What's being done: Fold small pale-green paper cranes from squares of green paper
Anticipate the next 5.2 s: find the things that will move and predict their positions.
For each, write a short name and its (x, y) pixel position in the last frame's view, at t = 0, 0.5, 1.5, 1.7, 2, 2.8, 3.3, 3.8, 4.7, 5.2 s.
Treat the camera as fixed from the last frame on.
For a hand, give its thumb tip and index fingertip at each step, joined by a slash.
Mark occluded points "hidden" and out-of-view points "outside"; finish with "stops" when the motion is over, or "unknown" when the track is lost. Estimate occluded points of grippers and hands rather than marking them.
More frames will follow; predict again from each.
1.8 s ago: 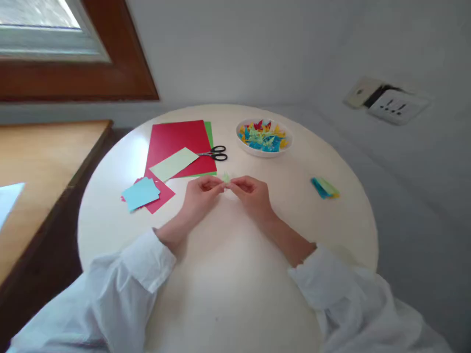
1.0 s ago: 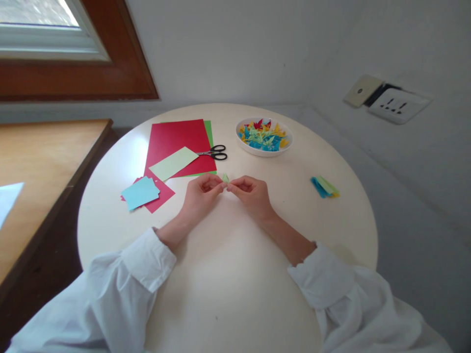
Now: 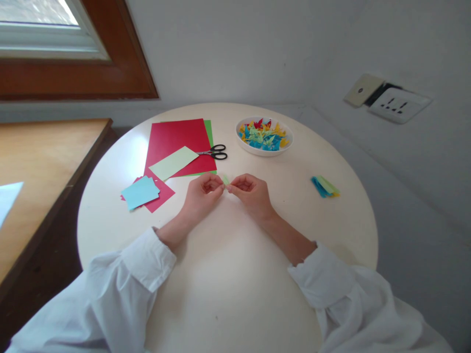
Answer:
right hand: (223, 186)/(232, 186) (223, 188)/(231, 187) (221, 190)/(222, 195) (221, 190)/(222, 196) (220, 192)/(225, 198) (219, 194)/(227, 188) (226, 187)/(226, 185) (228, 185)/(225, 184) (229, 184)/(227, 184) (226, 185)/(229, 183)

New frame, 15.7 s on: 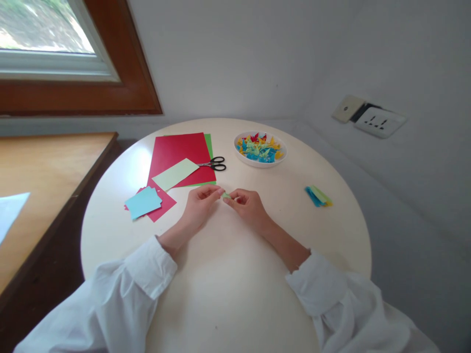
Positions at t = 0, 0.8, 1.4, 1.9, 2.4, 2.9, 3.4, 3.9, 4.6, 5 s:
left hand: (224, 190)/(224, 192) (221, 187)/(226, 186) (228, 193)/(229, 190) (229, 195)/(228, 192) (229, 194)/(229, 191) (227, 193)/(228, 194) (221, 187)/(220, 189) (221, 187)/(219, 190) (218, 185)/(214, 189) (217, 187)/(214, 191)
right hand: (223, 199)/(226, 204) (226, 194)/(224, 196) (227, 192)/(229, 197) (229, 191)/(228, 197) (229, 193)/(228, 197) (228, 198)/(228, 197) (230, 199)/(231, 200) (227, 197)/(227, 202) stops

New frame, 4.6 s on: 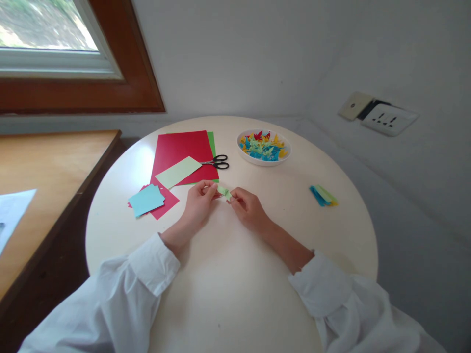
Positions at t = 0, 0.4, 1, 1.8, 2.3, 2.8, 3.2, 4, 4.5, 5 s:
left hand: (220, 184)/(217, 188) (219, 186)/(217, 189) (221, 184)/(216, 187) (226, 184)/(219, 199) (226, 188)/(226, 195) stops
right hand: (230, 198)/(231, 205) (230, 199)/(229, 205) (229, 196)/(230, 203) (230, 193)/(230, 204) (234, 189)/(235, 199) (236, 189)/(238, 201) (237, 188)/(238, 200) (239, 183)/(240, 198) stops

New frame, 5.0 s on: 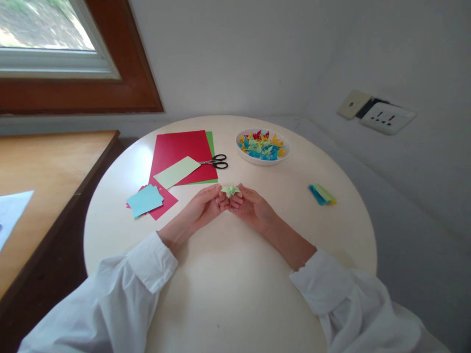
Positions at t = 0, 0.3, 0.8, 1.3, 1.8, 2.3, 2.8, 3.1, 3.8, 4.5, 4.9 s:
small pale-green paper crane: (230, 190) (230, 191) (231, 191) (256, 177) (277, 176) stops
pale-green paper rectangle: (177, 172) (177, 172) (177, 172) (177, 172) (177, 172) (177, 169) (182, 171) (184, 172) (213, 184) (231, 195) (227, 201)
large red paper sheet: (183, 152) (183, 152) (183, 152) (183, 152) (183, 152) (183, 152) (183, 152) (183, 152) (187, 158) (191, 162) (191, 162)
small red paper pieces: (166, 203) (166, 203) (166, 203) (166, 203) (166, 203) (166, 203) (166, 203) (166, 203) (149, 219) (159, 216) (159, 216)
left hand: (223, 185)/(221, 196) (224, 185)/(221, 197) (222, 185)/(221, 198) (215, 183)/(205, 195) (210, 177)/(204, 189) (190, 176)/(188, 162) (187, 178)/(181, 165) (187, 178)/(183, 167) (207, 192)/(213, 182) (222, 200)/(228, 206) (234, 223)/(237, 217)
right hand: (235, 180)/(240, 198) (236, 180)/(241, 199) (237, 181)/(243, 198) (261, 174)/(261, 187) (284, 176)/(282, 185) (287, 173)/(284, 185) (294, 170)/(290, 183) (299, 169)/(294, 180) (245, 186)/(242, 184) (244, 197)/(239, 198) (249, 209)/(241, 212)

